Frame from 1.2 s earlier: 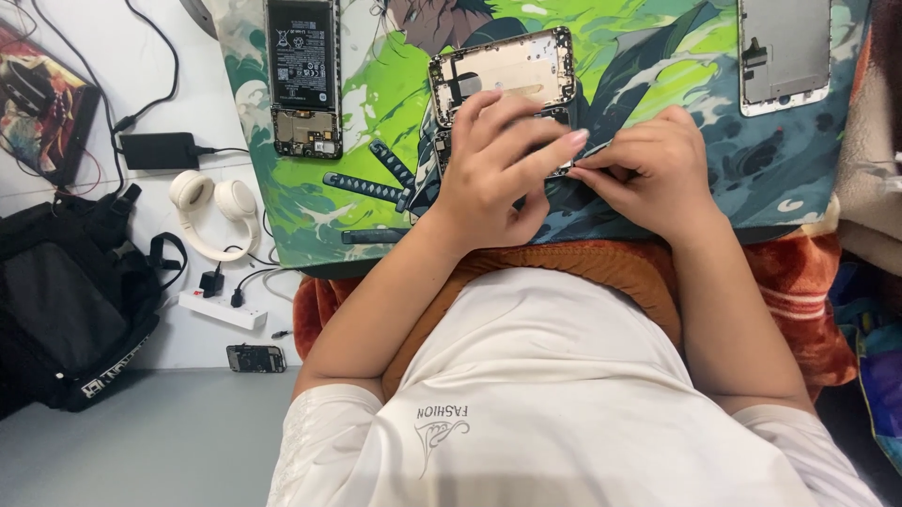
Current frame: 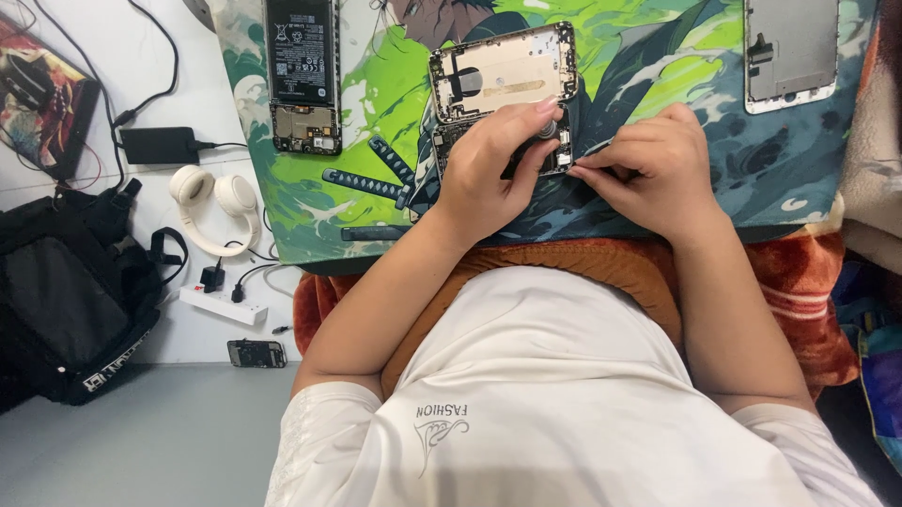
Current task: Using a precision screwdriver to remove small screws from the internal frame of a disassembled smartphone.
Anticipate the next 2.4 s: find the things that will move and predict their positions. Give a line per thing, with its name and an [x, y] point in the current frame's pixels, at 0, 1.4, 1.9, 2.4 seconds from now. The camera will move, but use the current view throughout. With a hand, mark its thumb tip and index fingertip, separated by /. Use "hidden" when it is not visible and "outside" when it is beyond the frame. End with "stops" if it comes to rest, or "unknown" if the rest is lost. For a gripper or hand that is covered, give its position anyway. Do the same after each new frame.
left hand: [558, 141]/[556, 104] [546, 137]/[536, 98] [545, 137]/[540, 98] [547, 151]/[560, 129]
right hand: [575, 163]/[580, 166] [555, 177]/[563, 179] [552, 186]/[562, 185] [553, 185]/[564, 185]

